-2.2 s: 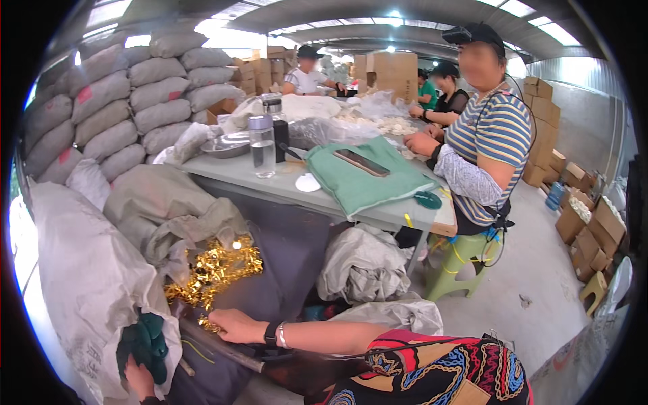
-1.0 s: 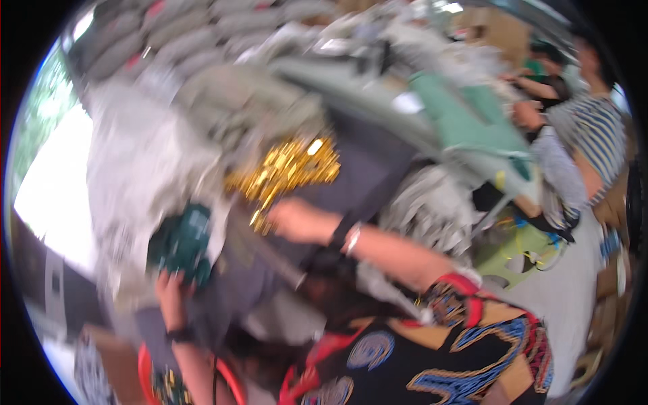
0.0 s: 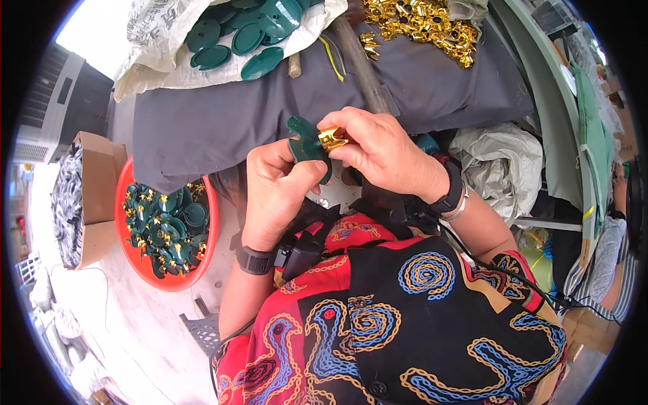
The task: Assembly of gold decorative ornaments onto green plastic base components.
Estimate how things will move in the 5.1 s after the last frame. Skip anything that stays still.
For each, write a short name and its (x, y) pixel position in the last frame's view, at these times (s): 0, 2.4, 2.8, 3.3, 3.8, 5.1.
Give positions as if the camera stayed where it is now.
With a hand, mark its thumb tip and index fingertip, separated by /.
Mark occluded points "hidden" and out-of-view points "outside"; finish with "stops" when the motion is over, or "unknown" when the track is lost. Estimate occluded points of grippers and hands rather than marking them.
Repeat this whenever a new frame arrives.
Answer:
green plastic disc: hidden (235, 95) (302, 132) (310, 143) (196, 158) hidden
gold ornament: hidden (374, 58) (330, 131) (331, 144) (205, 155) hidden
gold ornament: hidden (371, 34) (371, 34) (371, 34) hidden (379, 65)
left hand: (313, 165)/(327, 161) (234, 93)/(241, 91) (311, 145)/(319, 133) (316, 167)/(311, 163) (205, 171)/(207, 165) (248, 80)/(231, 71)
right hand: (332, 149)/(325, 127) (370, 67)/(371, 51) (333, 143)/(322, 125) (329, 156)/(325, 144) (318, 84)/(322, 66) (364, 80)/(366, 64)

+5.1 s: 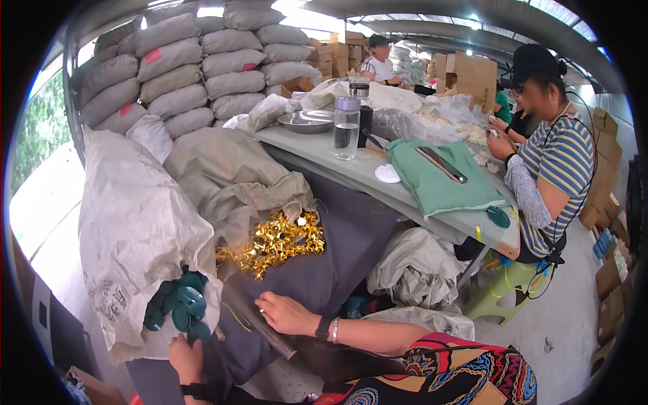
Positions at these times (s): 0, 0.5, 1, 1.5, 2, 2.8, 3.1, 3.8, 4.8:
green plastic disc: (198, 333) (198, 335) (199, 336) (196, 334) (192, 350) (247, 371) (250, 370) (224, 376) hidden
gold ornament: (261, 310) (259, 308) (260, 309) (259, 305) (257, 308) (254, 369) (248, 370) (234, 374) hidden
left hand: (198, 343)/(184, 339) (198, 346)/(183, 337) (198, 346)/(184, 338) (196, 345)/(181, 343) (194, 353)/(195, 350) (261, 374)/(255, 380) (266, 379)/(264, 380) (240, 382)/(237, 377) (195, 353)/(190, 348)
right hand: (265, 315)/(259, 304) (265, 314)/(258, 302) (266, 315)/(260, 304) (265, 312)/(260, 302) (264, 310)/(258, 306) (266, 365)/(257, 358) (261, 367)/(262, 370) (250, 377)/(233, 362) (273, 290)/(274, 285)

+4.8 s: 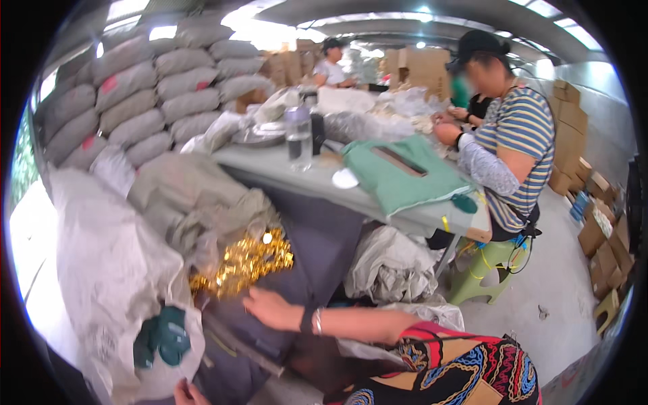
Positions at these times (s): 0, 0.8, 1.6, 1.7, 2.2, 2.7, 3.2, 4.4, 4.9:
green plastic disc: hidden hidden (171, 347) (171, 347) (168, 349) (174, 339) (180, 356) (237, 368) (245, 377)
gold ornament: hidden (253, 314) (263, 308) (262, 311) (261, 312) hidden hidden (252, 361) (254, 372)
left hand: (190, 385)/(184, 380) (201, 379)/(196, 378) (202, 373)/(198, 369) (194, 373)/(192, 369) (168, 355)/(154, 340) (176, 345)/(158, 337) (187, 361)/(185, 358) (248, 373)/(246, 368) (255, 384)/(254, 382)
right hand: (251, 311)/(252, 306) (257, 320)/(256, 311) (263, 306)/(259, 304) (262, 307)/(257, 306) (257, 316)/(254, 305) (259, 316)/(257, 309) (256, 317)/(253, 308) (258, 367)/(247, 359) (262, 377)/(263, 367)

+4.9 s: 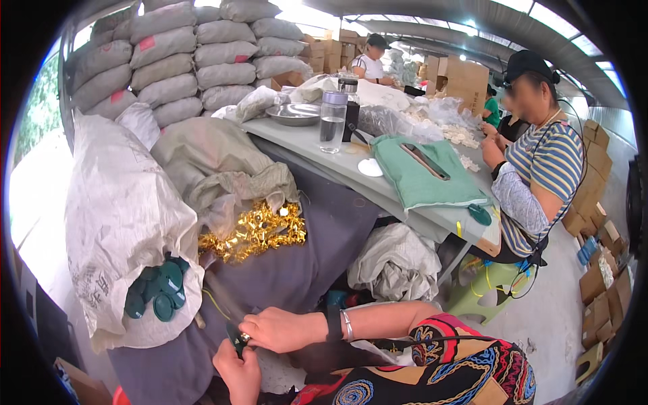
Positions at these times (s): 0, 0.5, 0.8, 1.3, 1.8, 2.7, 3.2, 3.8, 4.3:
green plastic disc: (236, 339) (220, 360) outside hidden hidden hidden hidden hidden hidden
gold ornament: (245, 337) (230, 357) (148, 402) hidden hidden hidden hidden hidden hidden
green plastic disc: hidden hidden hidden hidden (166, 302) (176, 330) (172, 333) (178, 325) (176, 327)
left hand: (243, 349)/(243, 347) (230, 361)/(231, 356) outside (127, 396)/(119, 392) (172, 315)/(152, 294) (184, 338)/(172, 329) (178, 343)/(169, 332) (183, 336)/(175, 324) (180, 339)/(172, 329)
right hand: (252, 344)/(256, 334) (235, 354)/(241, 353) (266, 270)/(267, 272) (262, 278)/(265, 278) (256, 287)/(259, 285) (295, 238)/(299, 226) (268, 234)/(265, 229) (270, 232)/(268, 230) (265, 234)/(263, 226)

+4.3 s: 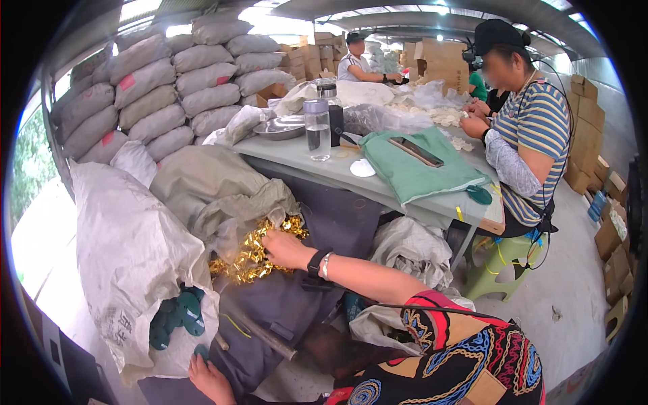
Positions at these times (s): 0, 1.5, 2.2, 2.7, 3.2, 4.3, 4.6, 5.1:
green plastic disc: (201, 353) (185, 327) (239, 358) (240, 362) (247, 366) hidden hidden hidden
gold ornament: hidden (268, 236) (253, 347) (254, 358) (260, 359) hidden hidden hidden
left hand: (207, 364)/(198, 356) (188, 330)/(183, 327) (243, 363)/(240, 357) (248, 371)/(244, 367) (259, 374)/(248, 371) unknown
right hand: (272, 251)/(268, 245) (270, 247)/(269, 240) (258, 356)/(244, 344) (261, 365)/(247, 354) (268, 367)/(253, 355) (286, 273)/(280, 259) (292, 265)/(288, 254) (290, 277)/(286, 270)

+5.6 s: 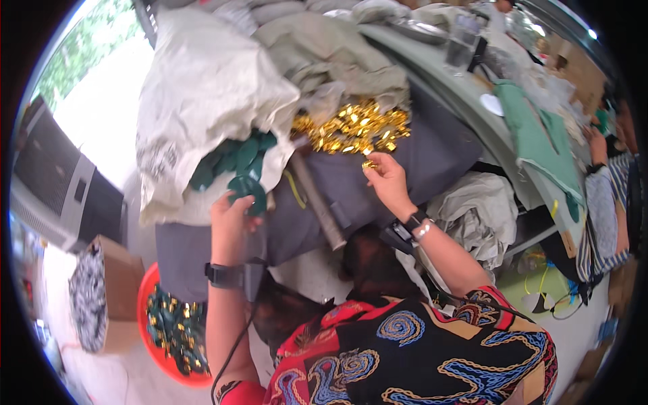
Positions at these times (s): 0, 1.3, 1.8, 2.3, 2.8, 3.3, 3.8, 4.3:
green plastic disc: (246, 195) (299, 243) (185, 279) hidden hidden hidden hidden hidden
gold ornament: (370, 165) (313, 249) (184, 272) hidden hidden hidden hidden hidden
green plastic disc: (202, 177) (202, 177) (202, 177) (202, 177) (208, 180) (226, 219) (244, 230) (253, 224)
left hand: (251, 197)/(246, 191) (307, 261)/(301, 264) (188, 282)/(187, 280) (156, 282)/(151, 282) (206, 184)/(193, 183) (227, 225)/(226, 226) (244, 236)/(244, 230) (253, 228)/(252, 222)
right hand: (366, 169)/(366, 159) (310, 253)/(307, 254) (333, 180)/(338, 171) (361, 162)/(365, 151) (365, 163)/(372, 156) (361, 165)/(358, 157) (320, 176)/(322, 173) (325, 172)/(327, 168)

